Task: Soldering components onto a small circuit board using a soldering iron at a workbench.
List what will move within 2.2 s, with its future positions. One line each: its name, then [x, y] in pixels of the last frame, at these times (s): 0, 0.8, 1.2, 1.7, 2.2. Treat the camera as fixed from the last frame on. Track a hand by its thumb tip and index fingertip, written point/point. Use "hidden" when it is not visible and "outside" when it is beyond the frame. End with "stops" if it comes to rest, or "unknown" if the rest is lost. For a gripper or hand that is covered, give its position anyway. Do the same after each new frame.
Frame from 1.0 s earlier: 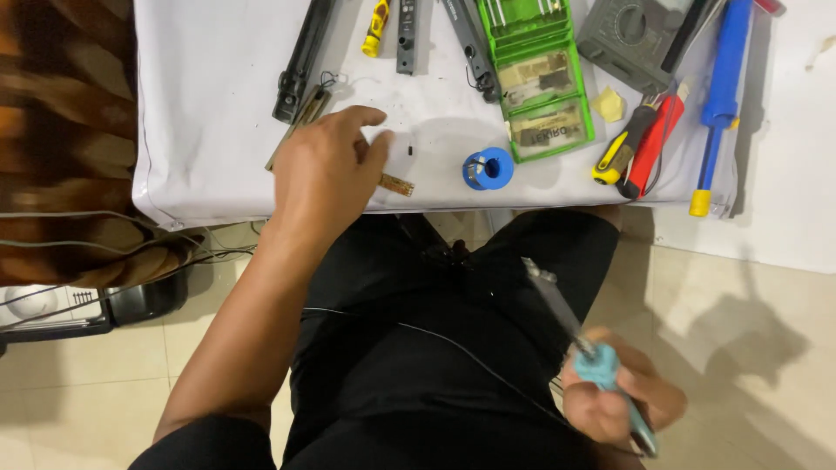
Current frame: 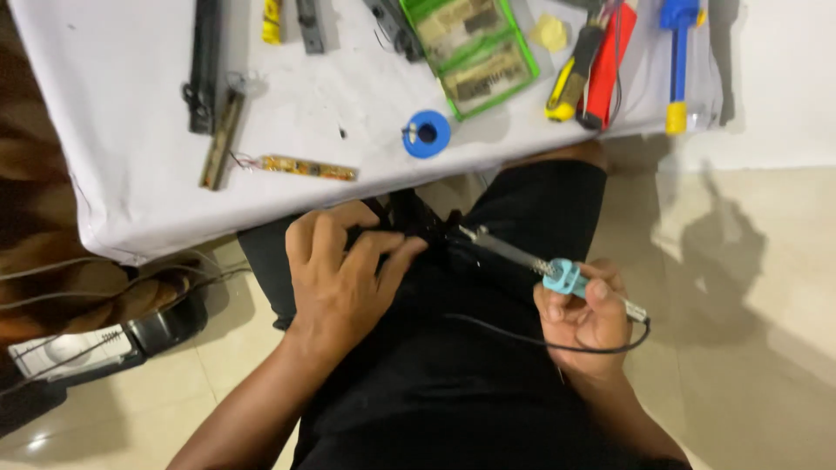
soldering iron with light blue handle: [555, 273] [537, 282] [528, 285] [525, 292] [530, 287]
left hand: [412, 237]/[388, 231] [396, 244]/[411, 223] [393, 241]/[401, 233] [354, 238]/[405, 213] [312, 170]/[298, 164]
right hand: [591, 290]/[580, 283] [562, 309]/[569, 287] [548, 314]/[559, 289] [538, 320]/[552, 307] [551, 308]/[558, 288]

